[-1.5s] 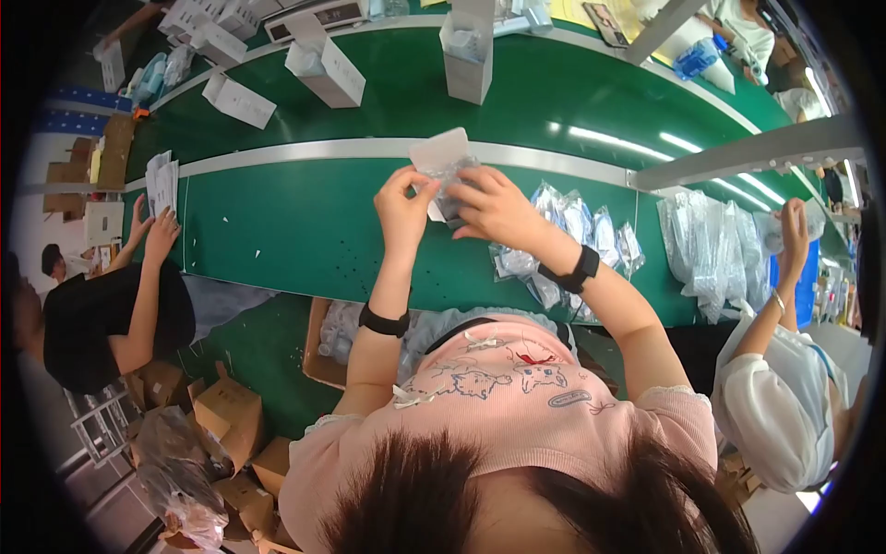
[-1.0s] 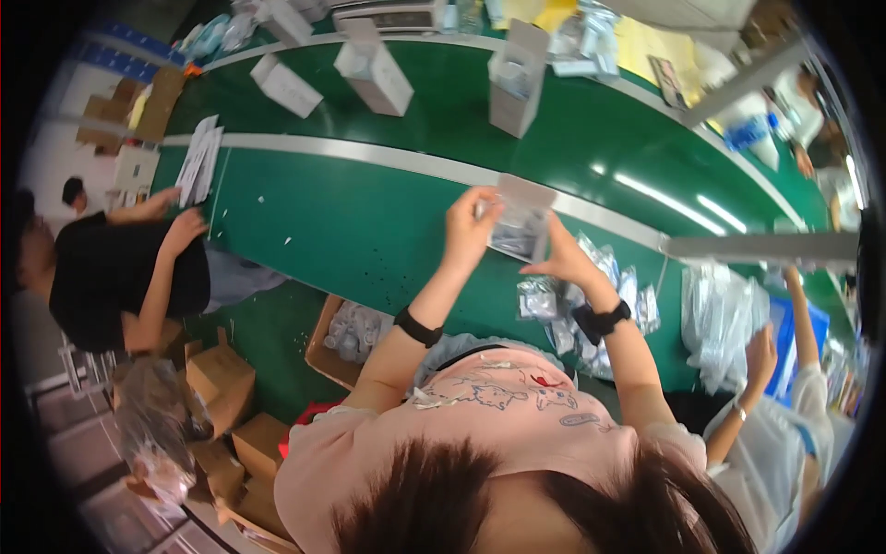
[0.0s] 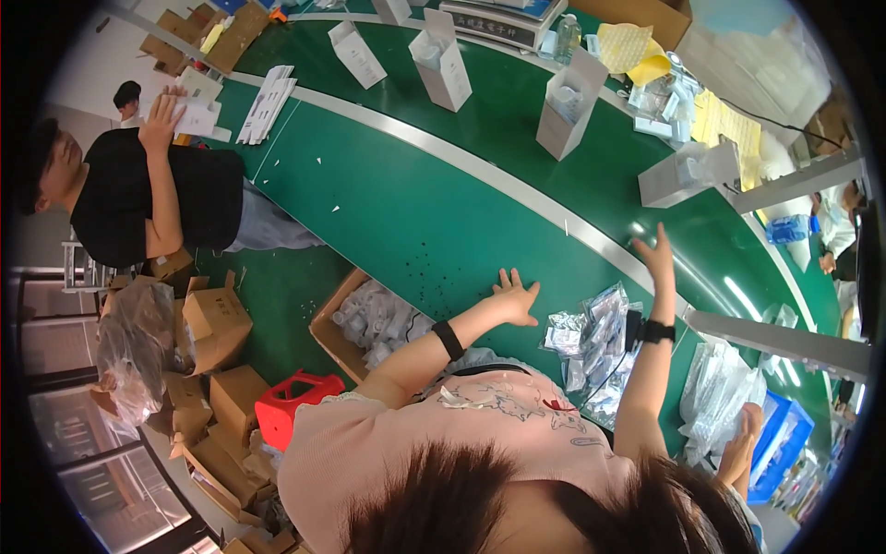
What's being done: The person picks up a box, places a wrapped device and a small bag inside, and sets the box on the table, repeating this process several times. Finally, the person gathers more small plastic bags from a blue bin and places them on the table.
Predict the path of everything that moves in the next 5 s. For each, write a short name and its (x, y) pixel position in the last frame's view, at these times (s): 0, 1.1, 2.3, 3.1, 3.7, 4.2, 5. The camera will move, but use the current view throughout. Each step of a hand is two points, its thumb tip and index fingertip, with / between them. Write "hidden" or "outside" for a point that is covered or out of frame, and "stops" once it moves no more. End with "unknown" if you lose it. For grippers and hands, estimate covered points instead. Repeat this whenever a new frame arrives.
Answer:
white carton box: hidden hidden (474, 237) (578, 238) (612, 225) (616, 237) (607, 243)
bubble-wrapped device: hidden hidden hidden (767, 291) (739, 293) (719, 231) (692, 270)
left hand: (532, 325)/(535, 280) (530, 313)/(534, 274) (483, 257)/(452, 201) (568, 263)/(571, 205) (593, 265)/(600, 210) (606, 272)/(595, 223) (600, 282)/(584, 246)
right hand: (634, 239)/(659, 221) (584, 311)/(589, 300) (519, 269)/(542, 234) (631, 259)/(651, 233) (734, 277)/(751, 283) (719, 221)/(741, 231) (668, 236)/(704, 250)

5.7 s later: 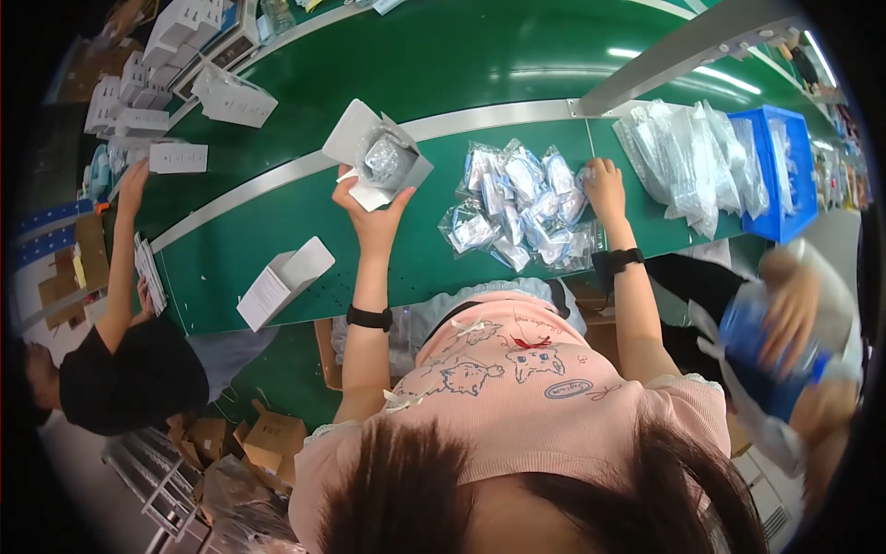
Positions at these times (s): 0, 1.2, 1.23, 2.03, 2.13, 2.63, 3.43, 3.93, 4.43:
white carton box: (378, 157) (384, 120) (385, 114) outside outside (358, 32) stops
white carton box: (284, 284) (284, 284) (284, 284) (284, 284) (284, 284) (285, 277) (403, 227) (450, 249) (457, 236)
bubble-wrapped device: (383, 157) (422, 94) (424, 82) hidden hidden hidden hidden hidden hidden
small plastic accessory bag: (590, 180) (427, 103) (431, 89) hidden hidden hidden hidden hidden hidden
left hand: (413, 191)/(354, 178) (401, 208)/(375, 194) (411, 217)/(388, 201) (538, 247)/(510, 228) (478, 260)/(440, 247) (284, 291)/(258, 261) (434, 229)/(350, 216) (417, 245)/(401, 223) (483, 261)/(419, 205)
right hand: (592, 183)/(592, 160) (442, 141)/(441, 103) (443, 127)/(443, 90) (441, 15)/outside (453, 19)/outside (534, 149)/(521, 123) (563, 266)/(531, 251) (538, 240)/(513, 216) (510, 151)/(494, 128)

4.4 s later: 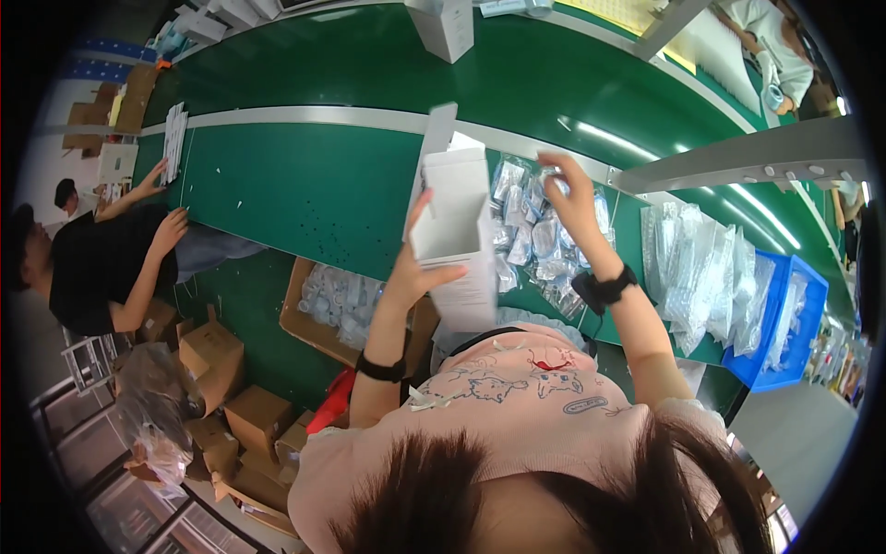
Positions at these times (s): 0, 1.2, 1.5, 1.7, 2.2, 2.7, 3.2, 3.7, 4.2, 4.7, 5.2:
white carton box: (454, 235) (522, 177) (540, 184) (531, 189) (529, 201) (528, 195) (514, 190) (540, 72) (366, 49) stops
white carton box: (443, 138) (443, 138) (443, 138) (443, 138) (443, 138) (443, 138) (411, 148) (471, 198) (604, 184) (567, 202) (553, 194)
bubble-wrapped device: (658, 256) (674, 254) (695, 225) (678, 197) (588, 228) (595, 229) (576, 172) (655, 77) (633, 77) stops
bubble-wrapped device: hidden hidden hidden (665, 254) (665, 254) (665, 254) (665, 254) (665, 254) (662, 243) (635, 165) (561, 204)
small plastic accessory bag: hidden hidden hidden hidden (598, 206) (572, 220) (532, 185) (559, 81) hidden hidden hidden
left hand: (465, 268)/(434, 193) (548, 225)/(518, 155) (558, 232)/(524, 176) (556, 232)/(516, 180) (547, 247)/(522, 193) (532, 210)/(523, 203) (419, 161)/(391, 126) (471, 209)/(463, 156) (549, 228)/(553, 177) (555, 227)/(527, 194) (542, 236)/(503, 205)
right hand: (540, 187)/(535, 160) (674, 260)/(698, 239) (701, 210)/(730, 193) (607, 166)/(652, 146) (601, 207)/(611, 185) (581, 234)/(601, 206) (535, 226)/(554, 146) (557, 125)/(600, 89) (650, 246)/(671, 218) (602, 160)/(653, 147) (561, 190)/(573, 170)

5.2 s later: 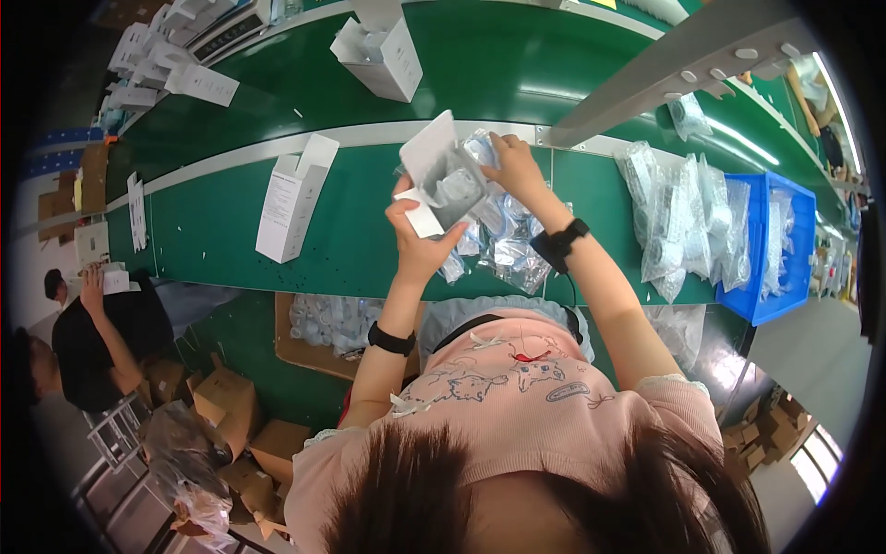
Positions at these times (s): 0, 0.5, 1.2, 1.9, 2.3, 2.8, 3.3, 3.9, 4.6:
white carton box: (440, 177) (443, 172) (439, 100) (279, 87) stops
white carton box: (293, 201) (293, 201) (311, 214) (395, 218) (406, 168) (442, 186) (386, 200) (370, 154) (471, 179)
bubble-wrapped device: (454, 184) (453, 181) (441, 97) (410, 34) (410, 34) (410, 34) (410, 34) hidden hidden
bubble-wrapped device: (687, 114) (687, 114) (687, 114) (624, 51) (635, 78) (492, 102) (265, 140) (274, 147) (426, 218)
small plastic accessory bag: (483, 150) (527, 146) (447, 128) (417, 89) hidden hidden hidden hidden hidden
small plastic accessory bag: hidden hidden hidden (453, 78) (453, 78) (453, 78) (453, 78) (403, 93) (478, 158)
left hand: (463, 218)/(412, 199) (439, 200)/(431, 192) (338, 219)/(321, 179) (393, 211)/(369, 184) (420, 202)/(379, 144) (475, 218)/(415, 174) (424, 213)/(360, 191) (410, 194)/(345, 171) (488, 231)/(439, 176)
right hand: (487, 164)/(495, 140) (510, 171)/(528, 125) (440, 132)/(463, 73) (640, 106)/(646, 92) (637, 86)/(652, 65) (505, 110)/(567, 75) (426, 179)/(406, 141) (418, 93)/(410, 76) (492, 168)/(482, 145)

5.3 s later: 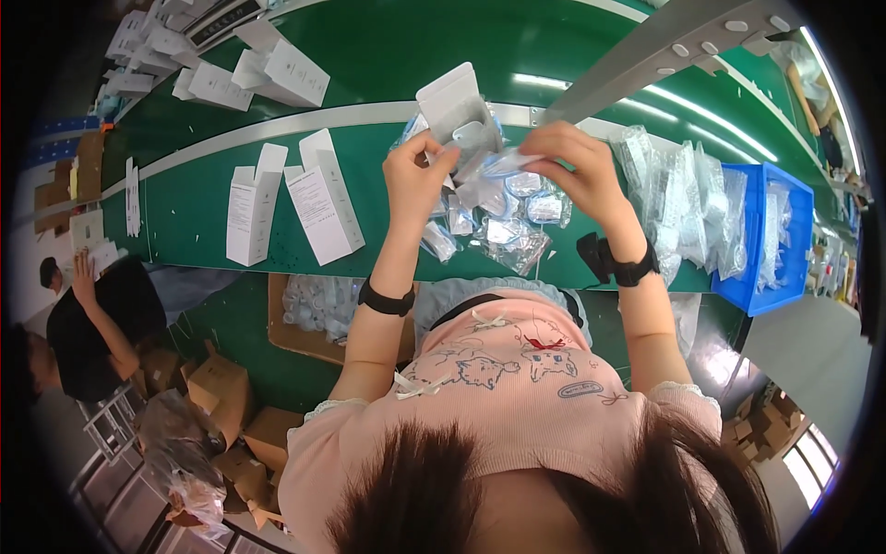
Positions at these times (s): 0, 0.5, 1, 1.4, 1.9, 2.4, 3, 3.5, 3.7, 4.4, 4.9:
white carton box: (460, 125) (474, 127) outside (291, 30) stops
white carton box: (323, 201) (323, 201) (382, 182) (373, 196) (491, 161) (465, 169) (443, 177) (458, 180) (464, 178) (456, 153) (440, 140)
bubble-wrapped device: (471, 138) (484, 140) outside hidden hidden hidden hidden hidden hidden hidden hidden
bubble-wrapped device: (634, 166) (634, 166) (634, 166) (645, 167) (650, 202) (509, 99) (432, 114) (484, 139) (505, 160) (456, 155) (472, 77)
small plastic accessory bag: (498, 169) (484, 154) hidden hidden hidden hidden hidden hidden hidden hidden hidden
small plastic accessory bag: hidden hidden hidden hidden hidden hidden hidden hidden (482, 115) (519, 113) (445, 160)
left hand: (458, 152)/(441, 158) (449, 150)/(429, 139) (390, 200)/(344, 166) (375, 188)/(351, 162) (489, 200)/(464, 133) (482, 185)/(428, 139) (468, 195)/(409, 161) (471, 204)/(441, 161) (479, 202)/(447, 166) (448, 187)/(437, 167) (423, 159)/(409, 148)
right hand: (530, 166)/(529, 150) (484, 182)/(489, 111) (428, 34)/outside (630, 170)/(652, 150) (677, 162)/(691, 142) (521, 110)/(543, 72) (479, 146)/(475, 104) (505, 196)/(491, 142) (516, 197)/(502, 148) (512, 124)/(521, 98) (461, 197)/(446, 162)

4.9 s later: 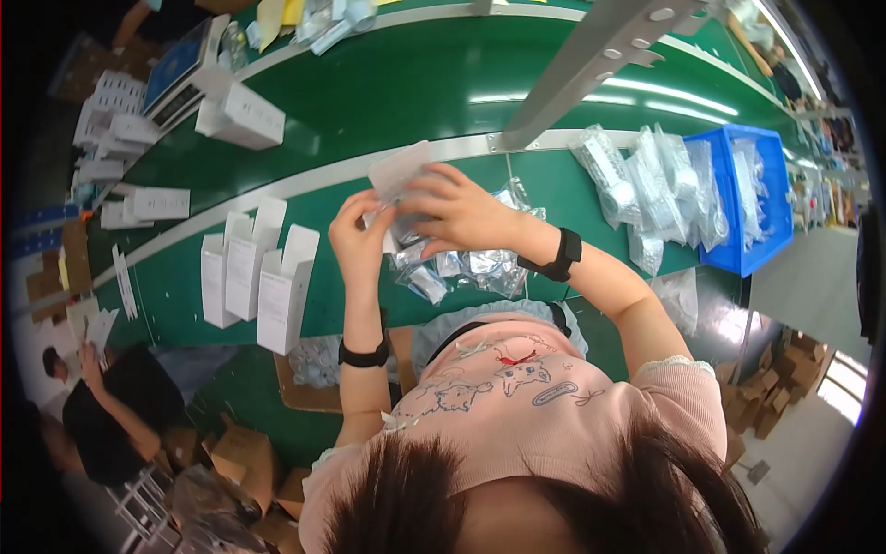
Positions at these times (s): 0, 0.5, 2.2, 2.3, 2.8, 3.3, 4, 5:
white carton box: (404, 191) (412, 76) (350, 69) stops
white carton box: (285, 294) (289, 287) (392, 191) (388, 188) (379, 199) (369, 187) (361, 196) (382, 46)
white carton box: (248, 266) (248, 266) (248, 266) (248, 266) (248, 266) (248, 266) (248, 266) (385, 235)
white carton box: (216, 277) (216, 277) (216, 277) (216, 277) (216, 277) (216, 277) (216, 277) (335, 253)
white carton box: hidden (188, 261) (188, 261) (188, 261) (188, 261) (188, 261) (188, 261) (302, 255)
white carton box: hidden hidden hidden hidden hidden (167, 276) (167, 276) (261, 259)
bubble-wrapped device: (420, 128) (421, 62) (329, 52) (329, 52) (329, 52) hidden hidden hidden
bubble-wrapped device: (606, 176) (606, 176) (413, 169) (405, 164) (394, 213) (380, 204) (376, 206) hidden
small plastic accessory bag: hidden hidden hidden hidden (419, 168) (409, 208) (388, 217) hidden
left hand: (392, 212)/(377, 204) (316, 282)/(295, 248) (432, 229)/(375, 216) (423, 224)/(367, 214) (416, 232)/(359, 215) (382, 220)/(369, 219) (357, 213)/(345, 210) (278, 250)/(249, 268)
right hand: (435, 242)/(414, 212) (410, 112)/(445, 50) (417, 147)/(438, 105) (426, 161)/(436, 119) (426, 167)/(417, 139) (443, 197)/(426, 182) (399, 241)/(373, 179) (382, 132)/(382, 94)

